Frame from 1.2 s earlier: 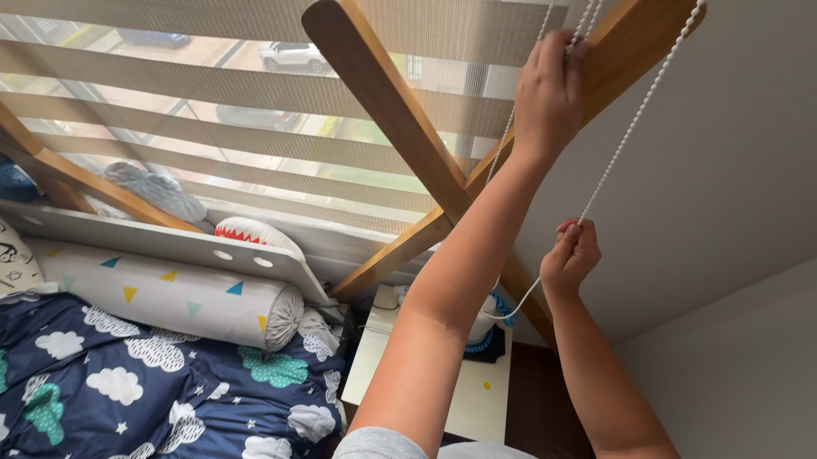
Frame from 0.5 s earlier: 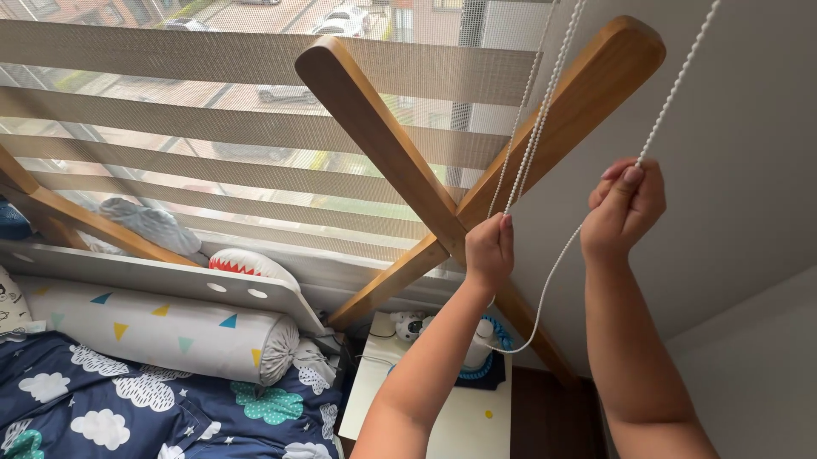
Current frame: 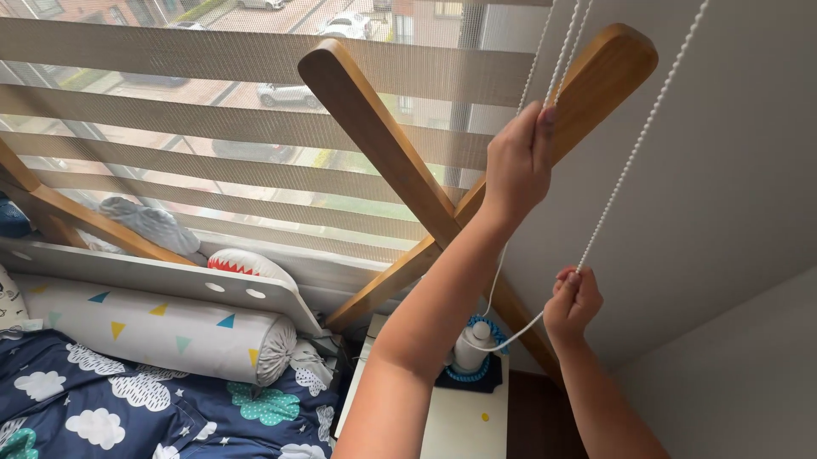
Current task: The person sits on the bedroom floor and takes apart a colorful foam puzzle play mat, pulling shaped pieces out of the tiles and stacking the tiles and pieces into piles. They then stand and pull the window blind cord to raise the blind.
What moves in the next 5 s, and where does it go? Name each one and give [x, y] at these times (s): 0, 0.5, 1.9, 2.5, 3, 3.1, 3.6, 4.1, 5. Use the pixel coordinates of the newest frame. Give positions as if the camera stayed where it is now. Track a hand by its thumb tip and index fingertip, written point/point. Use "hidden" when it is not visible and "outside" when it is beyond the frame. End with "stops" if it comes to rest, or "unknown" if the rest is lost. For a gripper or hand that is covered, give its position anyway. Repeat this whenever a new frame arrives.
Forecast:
white beaded blind cord: [582, 261] [583, 258] [546, 273] [515, 276] [532, 248] [532, 265] [551, 253] [507, 240] [522, 253]
beige striped window blind: [255, 134] [258, 96] [210, 192] [187, 187] [212, 123] [218, 108] [250, 25] outside outside
left hand: [544, 108]/[537, 128] [599, 22]/outside [518, 335]/[510, 350] [495, 261]/[504, 245] [523, 252]/[534, 273] [521, 261]/[528, 285] [536, 268]/[546, 296] [498, 261]/[499, 283] [282, 85]/[290, 91]
right hand: [574, 268]/[559, 280] [573, 271]/[557, 281] [633, 146]/[602, 157] [506, 288]/[502, 303] [484, 343]/[479, 336] [504, 335]/[498, 325] [614, 160]/[580, 155] [551, 138]/[538, 168] [576, 169]/[563, 174]

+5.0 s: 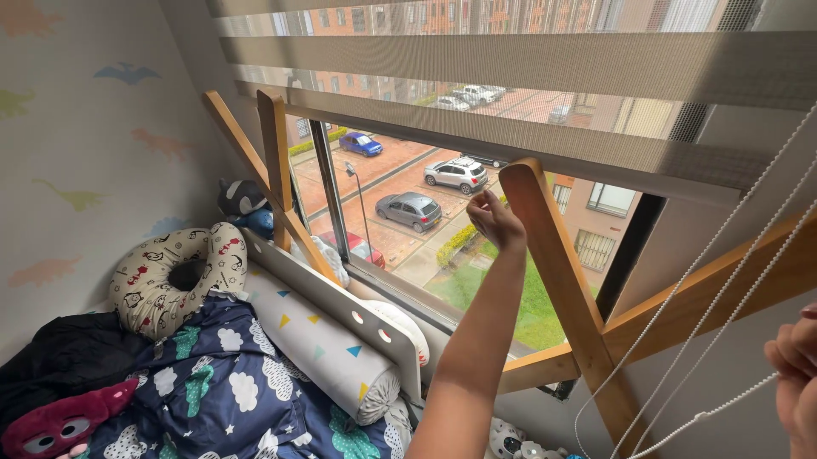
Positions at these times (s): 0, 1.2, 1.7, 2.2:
white beaded blind cord: [734, 399] [805, 434] [718, 409] [700, 384]
beige striped window blind: [485, 83] [538, 99] [530, 85] hidden
left hand: [489, 191]/[491, 196] [550, 123]/[552, 114] [523, 92]/[523, 86] [703, 177]/[720, 169]
right hand: outside/[803, 319] outside [804, 352]/[793, 369] [654, 445]/[643, 449]

